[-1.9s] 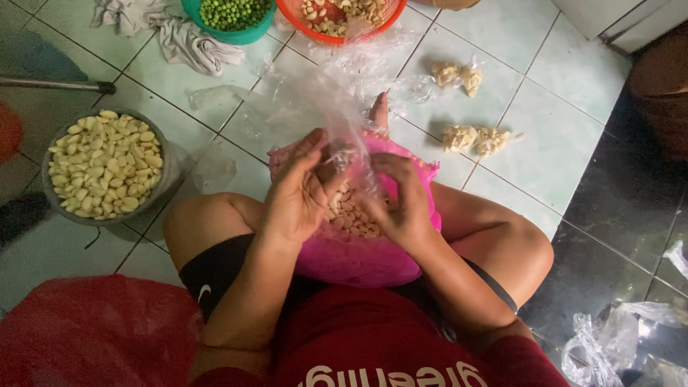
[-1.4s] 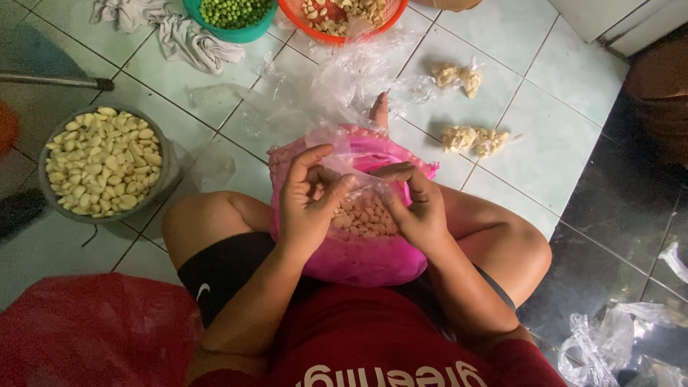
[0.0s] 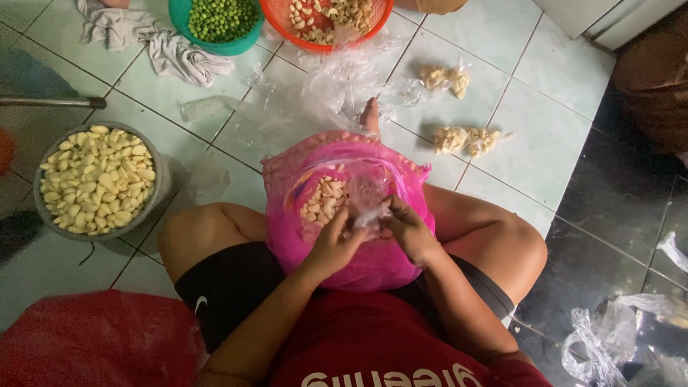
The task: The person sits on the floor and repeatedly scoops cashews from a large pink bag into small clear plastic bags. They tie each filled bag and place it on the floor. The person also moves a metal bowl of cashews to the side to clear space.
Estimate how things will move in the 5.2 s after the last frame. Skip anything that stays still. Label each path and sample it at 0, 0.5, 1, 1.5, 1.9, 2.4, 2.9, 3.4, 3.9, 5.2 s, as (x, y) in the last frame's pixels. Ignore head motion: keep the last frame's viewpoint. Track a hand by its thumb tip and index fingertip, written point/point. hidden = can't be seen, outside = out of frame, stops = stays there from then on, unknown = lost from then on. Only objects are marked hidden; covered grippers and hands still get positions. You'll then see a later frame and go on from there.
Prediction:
small clear plastic bag: (368, 204) (363, 216) (359, 224) (348, 226) (325, 220) (325, 229) (322, 231) (324, 227) (340, 221) (340, 219)
handful of cashews: hidden hidden hidden hidden hidden hidden hidden hidden (360, 217) (342, 222)
left hand: (365, 233)/(362, 226) (362, 226)/(359, 222) (349, 224)/(348, 214) (354, 234)/(355, 214) (345, 213)/(321, 189) (338, 226)/(313, 201) (338, 223)/(310, 200) (340, 224)/(314, 203) (361, 221)/(339, 196) (362, 234)/(320, 187)
right hand: (378, 227)/(370, 219) (373, 217)/(374, 221) (364, 233)/(367, 218) (359, 234)/(357, 220) (350, 213)/(338, 212) (317, 220)/(315, 188) (320, 238)/(322, 226) (339, 242)/(344, 229) (355, 233)/(345, 205) (353, 215)/(335, 200)

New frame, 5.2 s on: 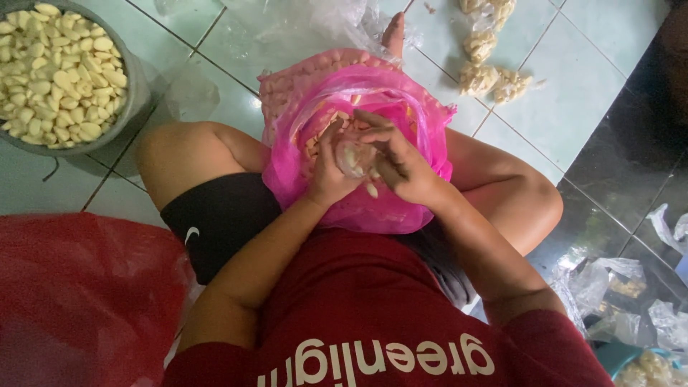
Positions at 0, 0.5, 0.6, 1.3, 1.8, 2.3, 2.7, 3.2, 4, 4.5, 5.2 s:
small clear plastic bag: (354, 157) (353, 157) (353, 155) (351, 156) (352, 158) (352, 155) (352, 157) (347, 155) (388, 148) (390, 168) (390, 154)
handful of cashews: hidden hidden hidden hidden hidden (382, 147) (356, 157) (354, 158) hidden hidden hidden
left hand: (376, 176)/(335, 116) (375, 165)/(338, 119) (374, 164)/(338, 119) (372, 164)/(337, 121) (374, 164)/(340, 122) (373, 164)/(338, 122) (371, 166)/(334, 119) (364, 164)/(328, 114) (380, 157)/(382, 151) (381, 187)/(375, 181) (372, 149)/(384, 159)
right hand: (375, 154)/(359, 134) (383, 135)/(373, 125) (383, 140)/(371, 131) (353, 172)/(359, 150) (358, 181)/(354, 154) (380, 160)/(377, 143) (357, 173)/(352, 144) (359, 141)/(358, 136) (429, 107)/(429, 96) (462, 108)/(454, 112) (381, 133)/(373, 126)

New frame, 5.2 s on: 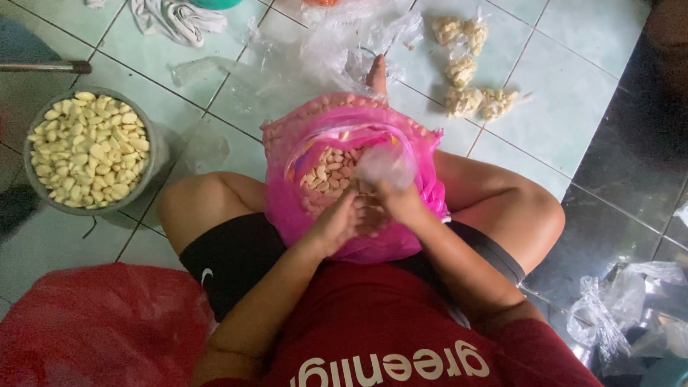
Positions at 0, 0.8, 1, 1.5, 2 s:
small clear plastic bag: (378, 185) (397, 233) (387, 201) (391, 218) (385, 208)
left hand: (360, 183)/(375, 190) (388, 256)/(405, 191) (389, 231)/(415, 197) (381, 210)/(336, 151) (373, 194)/(350, 145)
right hand: (367, 168)/(361, 162) (385, 211)/(380, 201) (380, 199)/(379, 190) (380, 206)/(379, 195) (379, 188)/(382, 190)

